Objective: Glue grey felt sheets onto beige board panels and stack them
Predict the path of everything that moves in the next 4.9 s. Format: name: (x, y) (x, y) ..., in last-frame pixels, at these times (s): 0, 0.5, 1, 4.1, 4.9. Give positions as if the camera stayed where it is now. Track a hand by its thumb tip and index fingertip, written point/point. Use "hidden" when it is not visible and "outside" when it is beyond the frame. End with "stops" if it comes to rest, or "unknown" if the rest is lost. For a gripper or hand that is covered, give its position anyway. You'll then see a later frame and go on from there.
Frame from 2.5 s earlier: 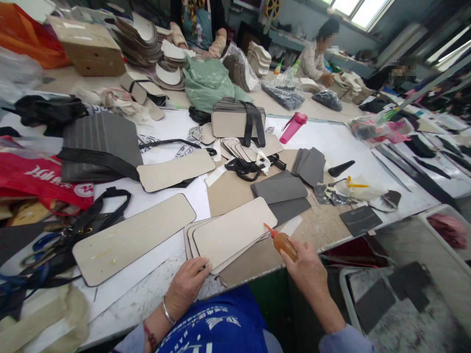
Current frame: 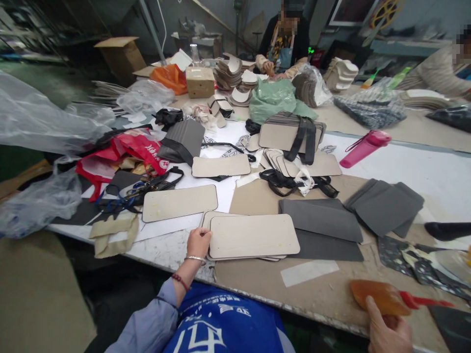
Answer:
amber glue bottle with red nozzle: (384, 298) (369, 292) stops
beige rounded panel with black backing: (254, 236) (255, 238) (263, 238) (393, 198) (262, 185)
left hand: (209, 233)/(209, 235) (208, 229)/(209, 230) (208, 228)/(210, 230) (214, 230)/(219, 232) (215, 230)/(217, 232)
right hand: (370, 298)/(380, 303) (241, 273)/(238, 272) (215, 220)/(216, 224) (427, 125)/(458, 151) (228, 191)/(233, 192)

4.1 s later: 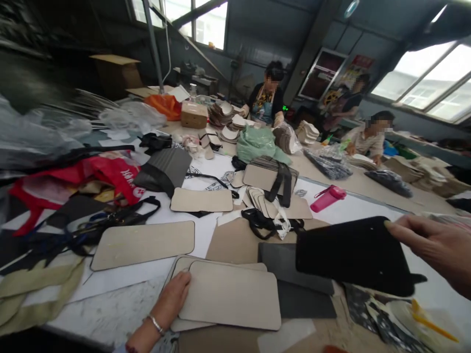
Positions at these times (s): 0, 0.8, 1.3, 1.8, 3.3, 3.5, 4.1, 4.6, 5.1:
amber glue bottle with red nozzle: (335, 350) (335, 350) (335, 350) hidden (204, 298) (209, 298) (233, 300) (252, 299) (233, 298)
beige rounded panel with black backing: (355, 255) (244, 224) (240, 226) stops
left hand: (187, 283)/(192, 285) (187, 284)/(190, 286) (188, 286)/(185, 289) (187, 287)/(185, 287) (177, 326)/(185, 308) (177, 325)/(185, 308) (177, 323)/(185, 308) stops
right hand: (372, 211)/(393, 234) (209, 233)/(214, 233) outside unknown

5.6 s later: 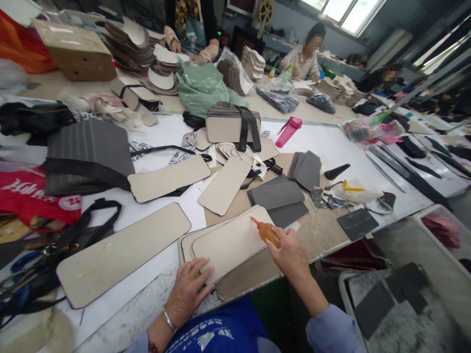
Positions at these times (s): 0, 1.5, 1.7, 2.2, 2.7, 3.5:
amber glue bottle with red nozzle: (269, 234) (284, 239) (290, 236) (255, 261) (253, 279) (266, 283)
left hand: (211, 280)/(213, 270) (207, 286)/(212, 280) (207, 286)/(213, 280) (205, 286)/(212, 280) (205, 287)/(210, 283) (199, 274)/(196, 262)
right hand: (270, 241)/(270, 230) (286, 246)/(285, 234) (291, 242)/(291, 231) (258, 270)/(255, 255) (259, 286)/(256, 270) (272, 288)/(268, 271)

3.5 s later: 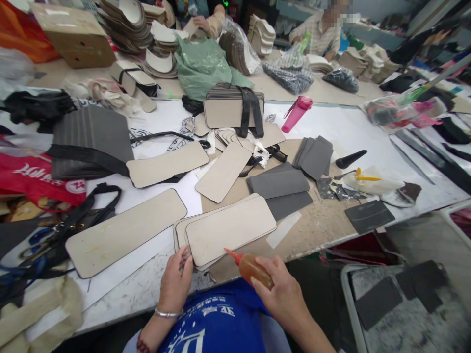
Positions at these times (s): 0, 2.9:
amber glue bottle with red nozzle: (253, 270) (329, 230)
left hand: (190, 257)/(189, 245) (191, 239)/(192, 237)
right hand: (261, 275)/(259, 259) (304, 254)/(304, 252)

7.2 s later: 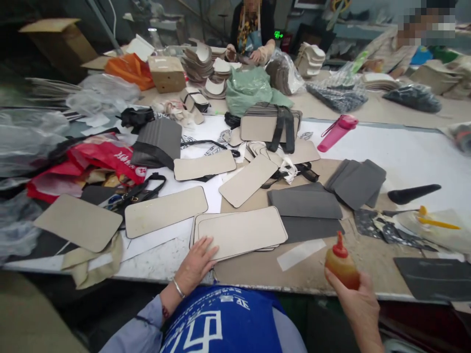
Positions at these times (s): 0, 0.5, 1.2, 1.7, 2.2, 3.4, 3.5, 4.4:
amber glue bottle with red nozzle: (341, 266) (242, 244) (232, 236) (233, 233) (275, 228) (272, 228) (260, 230) (212, 253)
left hand: (213, 260)/(217, 249) (206, 263)/(210, 253) (205, 261)/(209, 251) (204, 258)/(209, 250) (205, 258)/(210, 251) (205, 259)/(209, 252) (205, 258)/(209, 251) (198, 260)/(203, 257)
right hand: (327, 270)/(347, 272) (242, 253)/(249, 235) (234, 242)/(238, 232) (237, 241)/(238, 229) (277, 234)/(280, 226) (273, 232)/(277, 226) (263, 234)/(267, 227) (217, 260)/(217, 247)

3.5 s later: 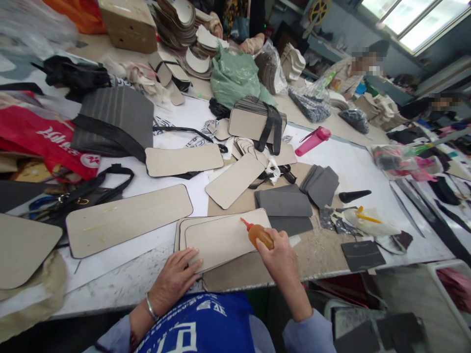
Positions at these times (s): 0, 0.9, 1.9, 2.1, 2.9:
amber glue bottle with red nozzle: (259, 236) (212, 268) (286, 242) (284, 243) (233, 278)
left hand: (197, 271)/(202, 262) (190, 276)/(195, 271) stops
right hand: (262, 240)/(264, 232) (216, 274)/(215, 259) (289, 248)/(290, 239) (286, 250)/(286, 240) (236, 287)/(236, 271)

